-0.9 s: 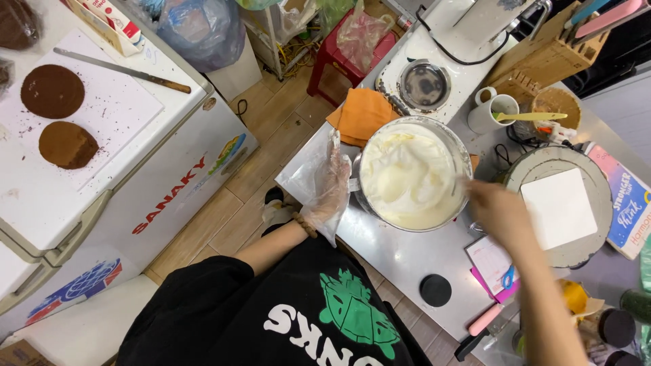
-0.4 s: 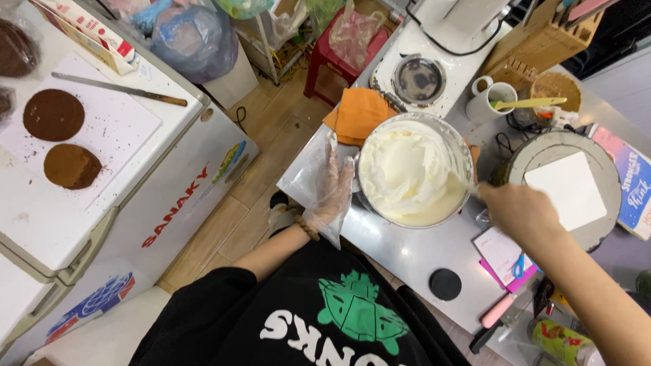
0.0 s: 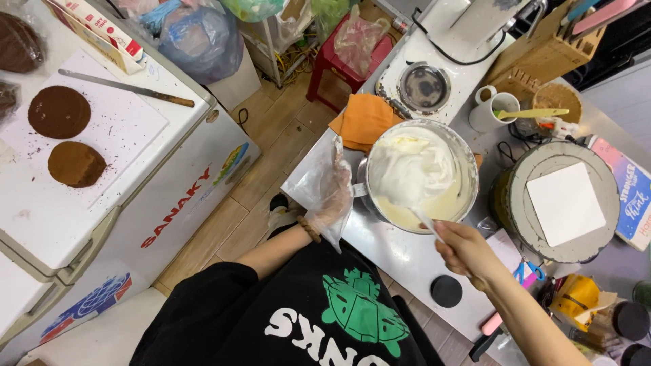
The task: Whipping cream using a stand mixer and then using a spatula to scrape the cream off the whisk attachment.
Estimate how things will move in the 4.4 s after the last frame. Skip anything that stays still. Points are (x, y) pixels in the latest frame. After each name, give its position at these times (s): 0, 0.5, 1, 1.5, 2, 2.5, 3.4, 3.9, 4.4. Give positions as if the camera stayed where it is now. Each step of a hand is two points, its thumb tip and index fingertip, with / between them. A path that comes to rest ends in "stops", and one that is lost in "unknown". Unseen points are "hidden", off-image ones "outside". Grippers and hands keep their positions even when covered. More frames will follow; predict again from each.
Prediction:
white plastic spatula: (423, 220) (442, 223) (449, 229) stops
clear plastic glove: (331, 193) (312, 180) (347, 117) (403, 118) (476, 169) (466, 195) (442, 242) stops
orange cloth: (365, 120) (365, 120) (365, 120) (365, 120) (365, 120) (365, 120) (371, 114) (293, 112) (353, 136)
left hand: (345, 167)/(337, 141) (323, 151)/(319, 135) (344, 85)/(344, 46) (411, 135)/(415, 133) (418, 219)/(436, 204) (421, 210)/(432, 156) (367, 105)/(363, 97) (278, 97)/(304, 92) (345, 101)/(348, 104)
right hand: (437, 226)/(423, 232) (456, 247)/(444, 228) (356, 214)/(352, 190) (385, 188)/(382, 145) (523, 178)/(530, 117) (476, 232)/(534, 204) (445, 265)/(448, 257) (300, 139)/(298, 138) (297, 196)/(302, 179)

